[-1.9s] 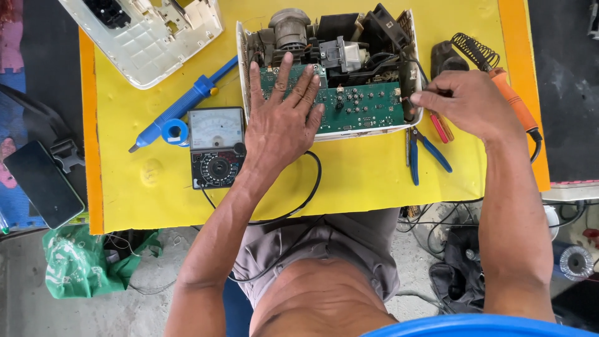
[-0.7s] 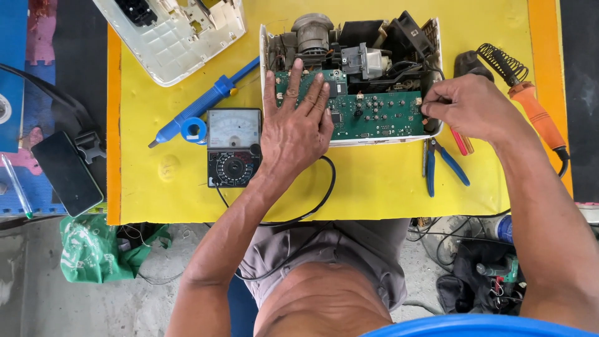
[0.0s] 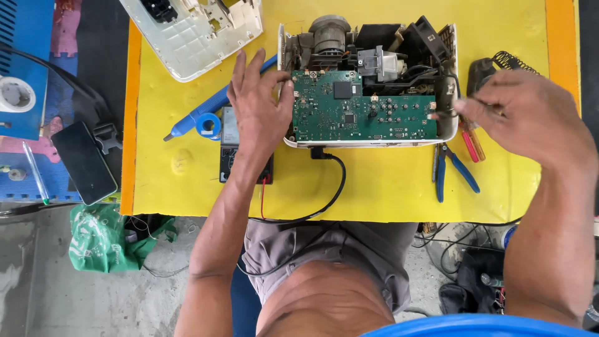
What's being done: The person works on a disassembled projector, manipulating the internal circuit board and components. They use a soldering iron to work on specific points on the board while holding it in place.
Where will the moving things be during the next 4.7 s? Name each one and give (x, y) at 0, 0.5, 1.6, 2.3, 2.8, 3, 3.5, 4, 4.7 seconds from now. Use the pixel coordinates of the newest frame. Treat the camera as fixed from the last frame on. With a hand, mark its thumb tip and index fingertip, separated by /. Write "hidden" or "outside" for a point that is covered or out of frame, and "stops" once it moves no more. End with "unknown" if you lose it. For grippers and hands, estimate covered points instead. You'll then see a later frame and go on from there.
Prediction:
left hand: (289, 84)/(289, 80) (297, 73)/(294, 73) (297, 72)/(295, 74) (297, 71)/(295, 72) (291, 79)/(285, 84) (296, 103)/(285, 110) (302, 111)/(292, 122) (302, 113)/(293, 123) (311, 105)/(292, 110)
right hand: (453, 108)/(459, 110) (346, 67)/(348, 65) (343, 65)/(347, 70) (376, 64)/(368, 62) (439, 106)/(442, 106) (443, 108)/(448, 98) (432, 117)/(436, 92) (433, 119)/(436, 95) (426, 94)/(424, 93)

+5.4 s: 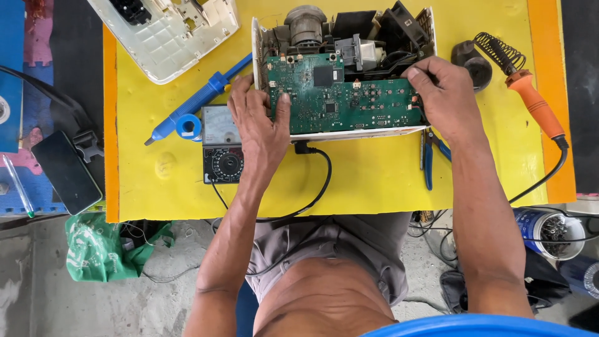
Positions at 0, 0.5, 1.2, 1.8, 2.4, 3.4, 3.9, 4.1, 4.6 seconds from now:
green circuit board: (343, 98) (339, 81) (341, 80) (352, 59) (359, 50) (358, 34) (357, 35) (358, 34) (352, 32)
left hand: (283, 97)/(269, 107) (271, 72)/(263, 87) (255, 71)/(260, 74) (271, 70)/(273, 62) (279, 40)/(272, 54) (321, 19)/(280, 26) (321, 16)/(276, 27) (321, 18)/(278, 27) (309, 17)/(284, 25)
right hand: (411, 73)/(404, 79) (403, 71)/(404, 57) (399, 120)/(402, 75) (433, 78)/(423, 58) (456, 68)/(445, 94) (410, 62)/(420, 66) (410, 62)/(416, 64) (411, 59)/(420, 64) (408, 53)/(421, 52)

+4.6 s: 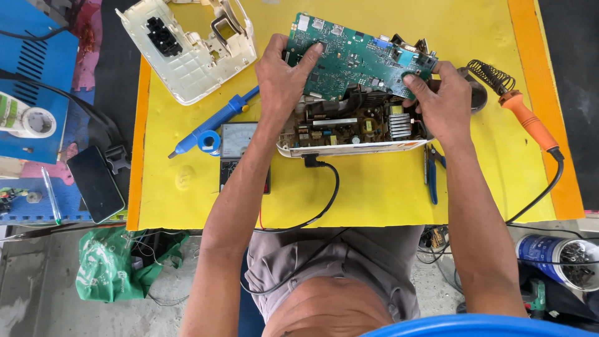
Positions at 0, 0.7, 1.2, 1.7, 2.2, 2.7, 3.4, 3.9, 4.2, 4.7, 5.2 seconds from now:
green circuit board: (357, 60) (358, 64) (356, 63) (351, 67) (348, 68) (348, 69) (350, 69) stops
left hand: (319, 46)/(297, 54) (317, 48)/(298, 55) (310, 45)/(297, 50) (319, 44)/(293, 58) (323, 48)/(295, 51) (322, 47)/(295, 56) (325, 48)/(295, 53) (324, 48)/(295, 50) (324, 48)/(294, 44) stops
right hand: (406, 76)/(418, 75) (408, 78)/(424, 72) (398, 81)/(427, 60) (381, 81)/(401, 53) (378, 75)/(402, 49) (386, 75)/(398, 52) (386, 76)/(397, 53) (385, 74)/(396, 54) (385, 74)/(396, 53) (418, 67)/(426, 47) (534, 142)/(515, 136)

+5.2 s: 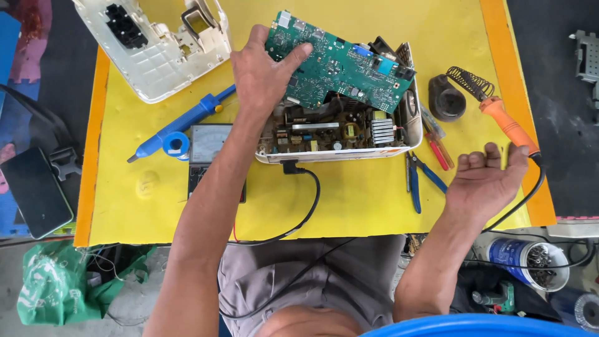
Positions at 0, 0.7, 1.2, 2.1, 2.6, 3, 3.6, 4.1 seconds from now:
orange-handled soldering iron: (496, 111) (523, 127) (386, 120) (380, 125) (378, 125) (386, 130) (373, 126) (372, 126)
right hand: (524, 148)/(504, 143) (531, 183)/(541, 159) (387, 140)/(397, 129) (378, 135)/(383, 134) (378, 137)/(382, 133) (384, 142)/(391, 137) (370, 139)/(375, 133) (368, 138)/(374, 131)

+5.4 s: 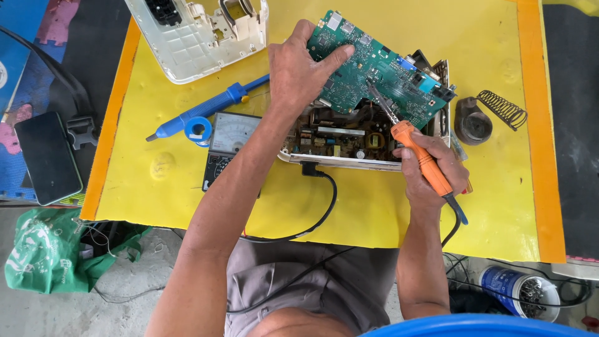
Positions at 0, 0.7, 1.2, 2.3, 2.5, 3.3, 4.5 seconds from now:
orange-handled soldering iron: (407, 137) (423, 139) (420, 138) (417, 139) (440, 137) (430, 128) (425, 128)
left hand: (351, 50)/(319, 41) (352, 49)/(315, 51) (352, 49)/(313, 54) (353, 48)/(314, 54) (352, 47)/(317, 52) (352, 47)/(318, 48) (351, 44)/(322, 47)
right hand: (406, 151)/(417, 138) (423, 147)/(435, 143) (419, 147)/(431, 139) (421, 150)/(430, 142) (441, 147)/(452, 140) (432, 136)/(441, 131) (421, 141)/(435, 132)

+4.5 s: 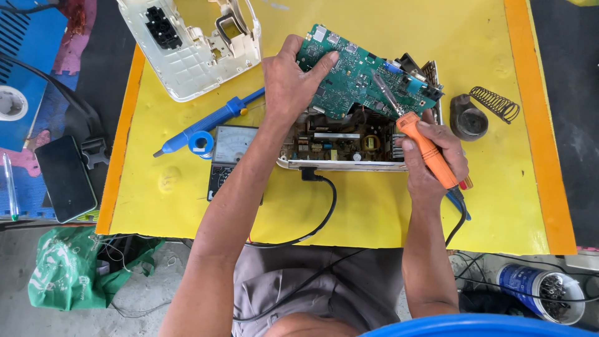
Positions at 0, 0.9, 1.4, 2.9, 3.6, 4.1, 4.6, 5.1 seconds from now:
orange-handled soldering iron: (412, 127) (426, 138) (425, 137) (418, 137) (415, 143) (418, 141) (412, 140) (411, 139)
right hand: (409, 140)/(422, 130) (437, 146)/(440, 140) (428, 144)/(438, 143) (424, 141)/(433, 139) (418, 146)/(425, 144) (420, 146)/(428, 144) (414, 144)/(420, 143) (412, 143)/(420, 141)

